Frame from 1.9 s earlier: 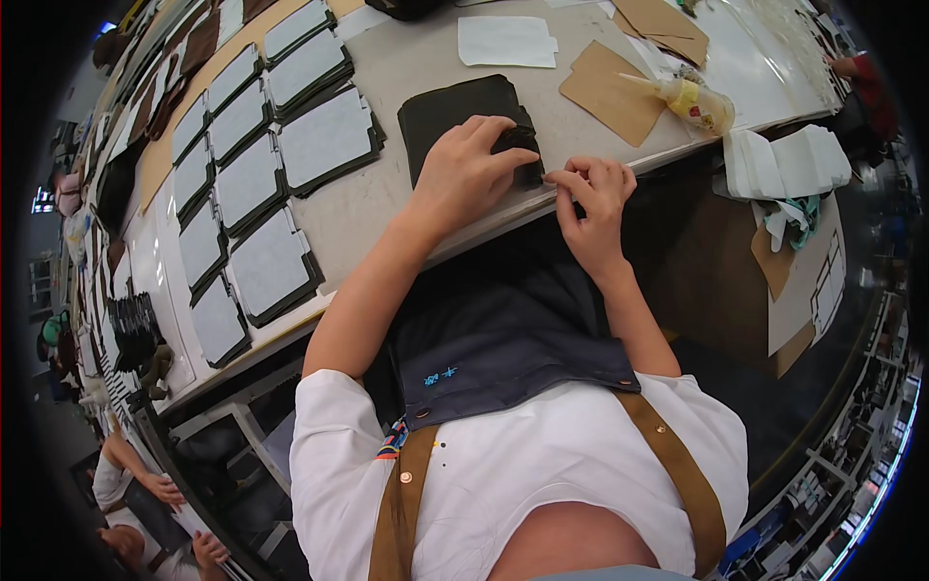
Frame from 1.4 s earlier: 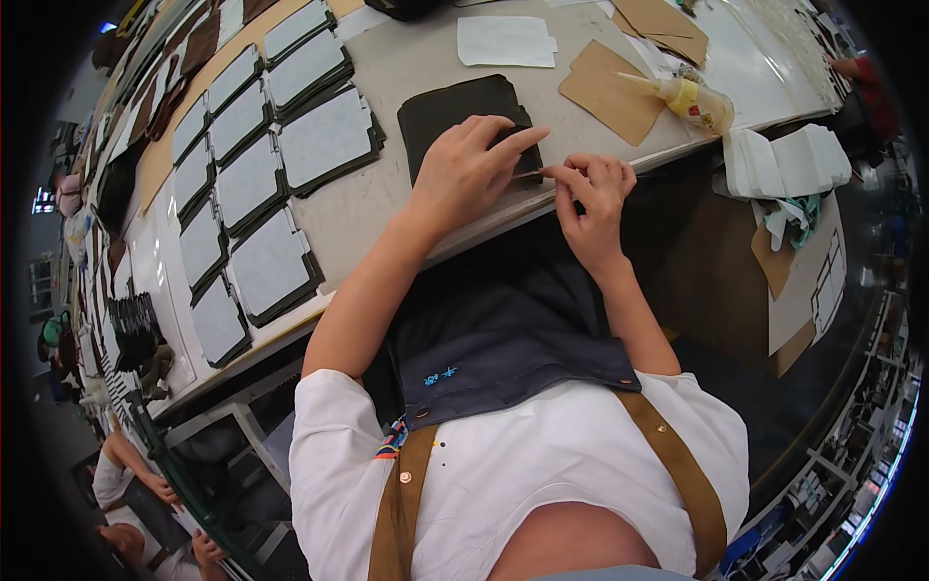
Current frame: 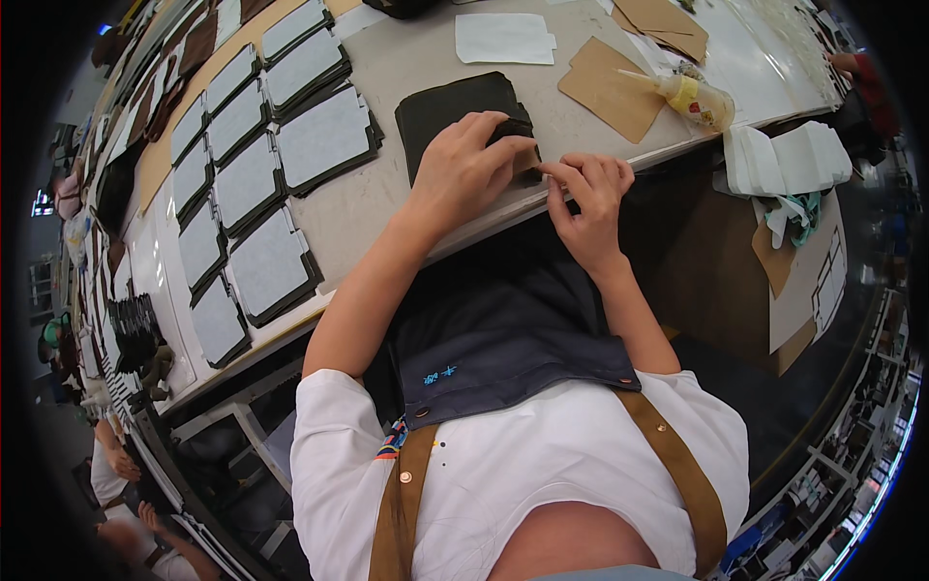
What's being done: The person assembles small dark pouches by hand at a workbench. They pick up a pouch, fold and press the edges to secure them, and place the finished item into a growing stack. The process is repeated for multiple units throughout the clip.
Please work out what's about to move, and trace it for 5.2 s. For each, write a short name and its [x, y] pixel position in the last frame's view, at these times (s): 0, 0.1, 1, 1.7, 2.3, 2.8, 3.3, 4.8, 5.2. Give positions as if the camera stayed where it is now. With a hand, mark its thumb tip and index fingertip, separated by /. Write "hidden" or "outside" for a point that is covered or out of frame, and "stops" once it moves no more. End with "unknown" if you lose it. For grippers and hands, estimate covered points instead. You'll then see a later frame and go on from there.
brown paper sheet: hidden hidden [569, 72] [665, 23] stops
left hand: [511, 156]/[530, 141] [513, 154]/[529, 140] [469, 125]/[490, 104] [503, 164]/[526, 140] [507, 163]/[533, 135] [498, 154]/[533, 126] [516, 161]/[541, 133] [516, 168]/[521, 146] [515, 159]/[508, 150]
right hand: [552, 182]/[546, 172] [547, 180]/[544, 168] [625, 95]/[629, 91] [564, 187]/[554, 177] [564, 191]/[548, 179] [561, 179]/[554, 168] [554, 176]/[547, 163] [556, 186]/[547, 170] [555, 184]/[546, 170]

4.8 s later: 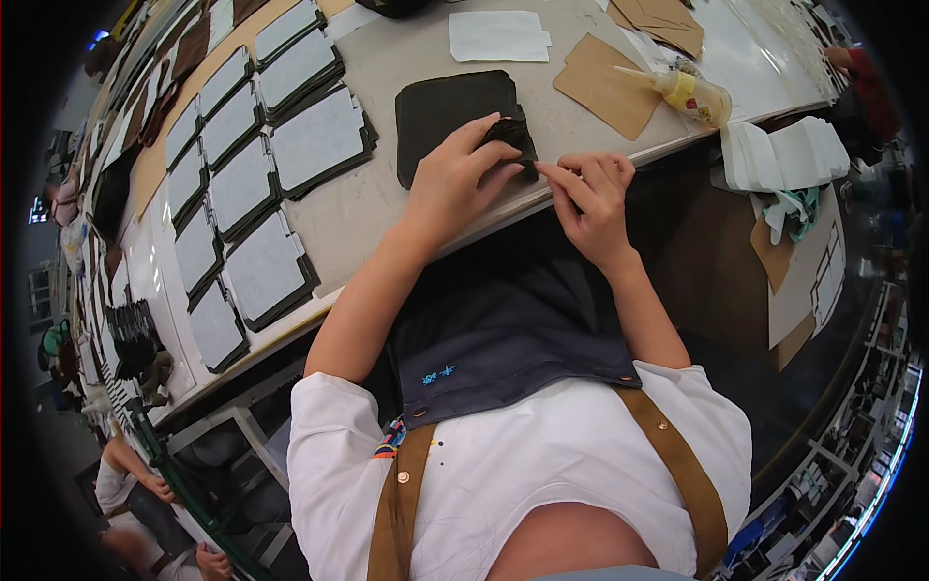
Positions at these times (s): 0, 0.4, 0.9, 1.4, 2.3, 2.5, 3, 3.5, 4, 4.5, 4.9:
right hand: [552, 185]/[542, 169] [550, 182]/[541, 169] [546, 179]/[536, 162] [545, 177]/[536, 161] [538, 182]/[532, 162] [533, 189]/[534, 164] [536, 174]/[537, 162] [537, 174]/[538, 161] [537, 175]/[538, 160] [533, 178]/[533, 163] [530, 177]/[526, 153]

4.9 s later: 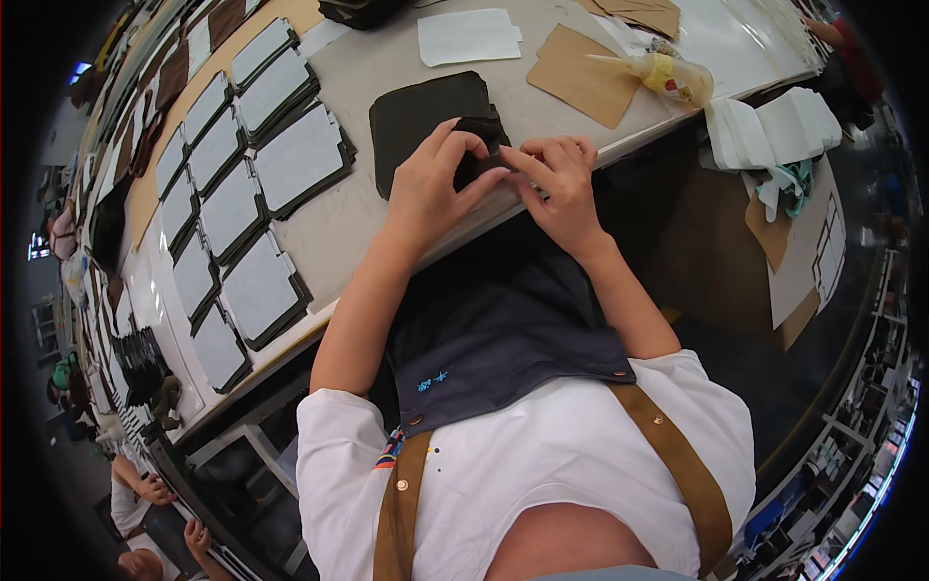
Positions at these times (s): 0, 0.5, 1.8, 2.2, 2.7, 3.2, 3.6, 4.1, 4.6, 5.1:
left hand: [482, 157]/[474, 149] [485, 170]/[495, 157] [480, 168]/[498, 142] [493, 177]/[487, 160] [482, 163]/[485, 151] [477, 163]/[501, 144] [483, 160]/[498, 141] [484, 167]/[492, 151] [485, 162]/[504, 137] [498, 176]/[506, 149]
right hand: [510, 176]/[503, 152] [514, 174]/[527, 160] [514, 180]/[512, 154] [524, 169]/[523, 156] [522, 173]/[520, 164] [522, 171]/[519, 158] [518, 177]/[518, 160] [522, 166]/[526, 156] [526, 167]/[518, 151] [528, 168]/[523, 159]

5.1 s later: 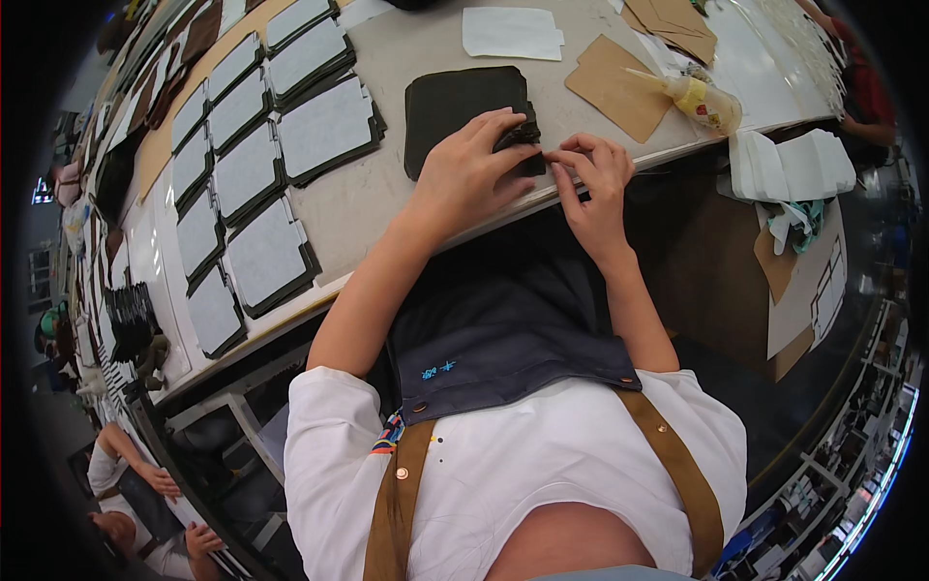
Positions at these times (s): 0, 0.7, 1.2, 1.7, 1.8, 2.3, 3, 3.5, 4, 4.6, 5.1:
left hand: [525, 173]/[537, 148] [512, 152]/[515, 143] [518, 165]/[528, 145] [527, 168]/[527, 145] [527, 167]/[526, 145] [514, 148]/[538, 127] [518, 158]/[516, 145] [507, 143]/[509, 130] [503, 139]/[526, 119] [520, 162]/[521, 137] [511, 151]/[526, 136]

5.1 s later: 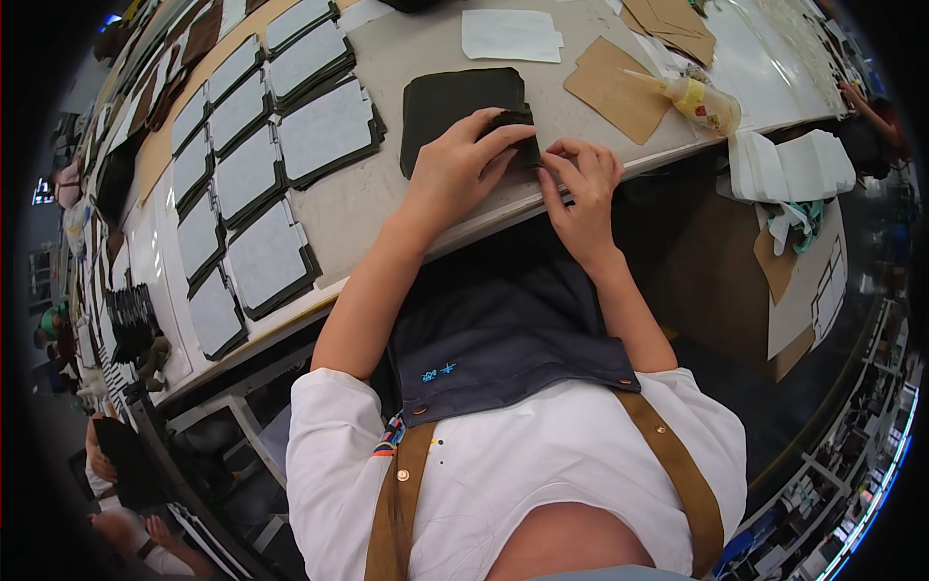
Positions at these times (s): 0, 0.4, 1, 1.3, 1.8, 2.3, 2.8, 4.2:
left hand: [510, 153]/[526, 138] [516, 161]/[526, 142] [514, 157]/[524, 134] [515, 156]/[525, 133] [506, 139]/[518, 126] [502, 134]/[508, 118] [513, 139]/[514, 126] [516, 159]/[519, 129]
right hand: [542, 174]/[542, 160] [538, 168]/[542, 159] [531, 162]/[535, 153] [532, 159]/[536, 151] stops

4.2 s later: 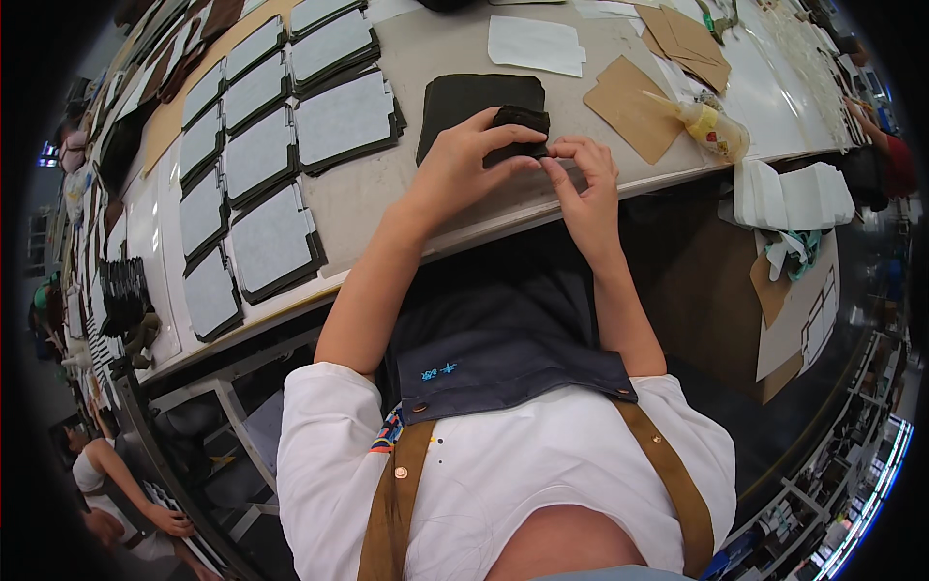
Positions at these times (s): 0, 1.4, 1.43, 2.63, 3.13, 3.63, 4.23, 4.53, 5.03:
left hand: [532, 167]/[538, 137] [530, 159]/[538, 140] [529, 158]/[538, 139] [528, 160]/[538, 146] [525, 160]/[539, 146] [529, 159]/[537, 147] [521, 146]/[527, 138] [523, 147]/[528, 138] [525, 152]/[532, 142]

